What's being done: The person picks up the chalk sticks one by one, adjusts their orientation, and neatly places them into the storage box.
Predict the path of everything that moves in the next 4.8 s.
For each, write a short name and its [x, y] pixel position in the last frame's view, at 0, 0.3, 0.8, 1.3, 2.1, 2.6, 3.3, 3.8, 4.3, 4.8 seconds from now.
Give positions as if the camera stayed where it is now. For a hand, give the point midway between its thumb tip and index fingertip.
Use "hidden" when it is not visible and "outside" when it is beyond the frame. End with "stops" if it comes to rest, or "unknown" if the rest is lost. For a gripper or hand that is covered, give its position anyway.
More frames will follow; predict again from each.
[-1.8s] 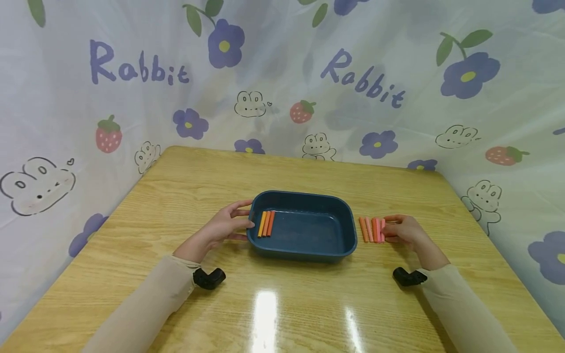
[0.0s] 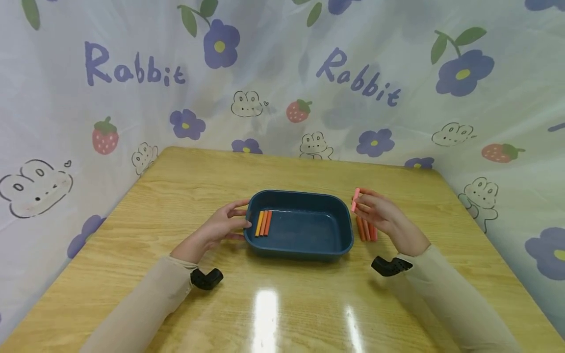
salmon pink chalk stick: [355, 200] [339, 195] [313, 185] [294, 185] [277, 202] [276, 215] [270, 223] stops
right hand: [351, 194] [335, 190] [305, 179] [284, 181] [267, 202] [265, 216] [264, 221] [265, 206] [283, 199] [316, 204]

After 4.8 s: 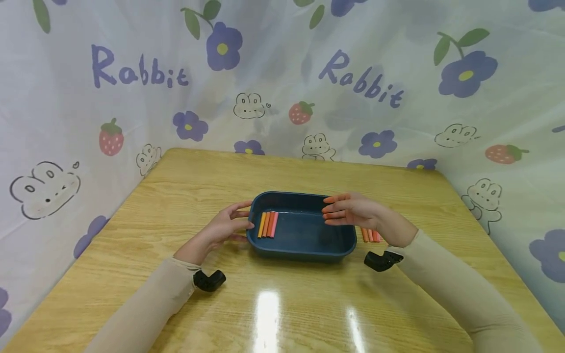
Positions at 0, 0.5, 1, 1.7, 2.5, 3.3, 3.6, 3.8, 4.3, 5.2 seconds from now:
bright pink chalk stick: [379, 236] [379, 236] [379, 236] [379, 236] [377, 229] [370, 218] [364, 214] [358, 209] [345, 203] [314, 193]
right hand: [319, 205] [345, 209] [364, 216] [374, 222] [371, 223] [366, 212] [360, 206] [355, 203] [340, 198] [307, 187]

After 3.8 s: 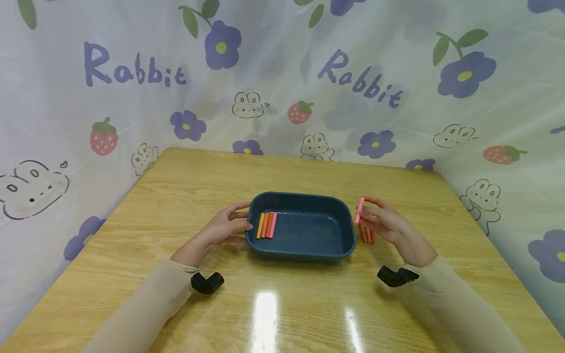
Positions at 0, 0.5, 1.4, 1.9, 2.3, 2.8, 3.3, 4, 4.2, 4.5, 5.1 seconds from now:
bright pink chalk stick: [359, 210] [346, 204] [315, 193] [298, 194] [286, 199] [278, 219] [275, 223] stops
right hand: [355, 203] [340, 198] [306, 188] [288, 192] [275, 200] [268, 221] [267, 223] [277, 206] [281, 205] [291, 205] [320, 212]

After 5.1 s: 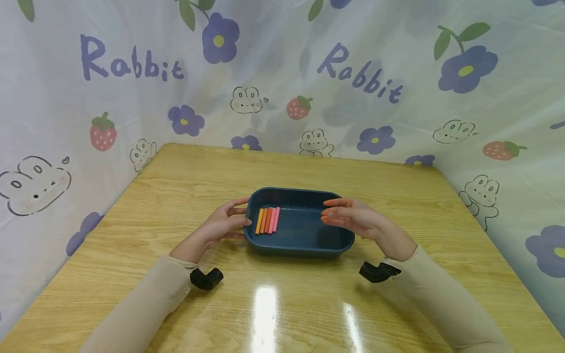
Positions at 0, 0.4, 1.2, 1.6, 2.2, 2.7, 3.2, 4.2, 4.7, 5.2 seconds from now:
orange chalk stick: hidden hidden [370, 230] [370, 230] [370, 227] [371, 226] [368, 216] [342, 193] [321, 187] [299, 190]
right hand: [319, 209] [334, 212] [360, 214] [366, 217] [361, 222] [362, 219] [362, 210] [337, 187] [317, 182] [292, 185]

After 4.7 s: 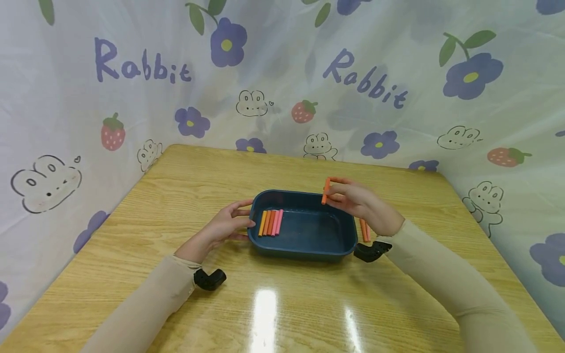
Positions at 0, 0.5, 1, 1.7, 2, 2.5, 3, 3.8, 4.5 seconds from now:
orange chalk stick: [326, 190] [303, 192] [289, 205] [283, 220] stops
right hand: [321, 185] [296, 187] [281, 205] [276, 215] [275, 217] [282, 204] [304, 201] [351, 207] [361, 222]

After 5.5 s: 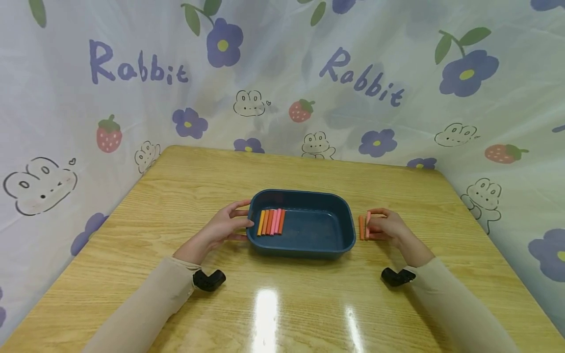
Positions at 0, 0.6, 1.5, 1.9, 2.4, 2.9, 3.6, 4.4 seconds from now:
peach chalk stick: [367, 225] [363, 214] [337, 199] [322, 196] [302, 200] [290, 205] [284, 217] [284, 222]
right hand: [360, 218] [357, 208] [331, 192] [317, 190] [295, 195] [280, 205] [274, 217] [275, 216]

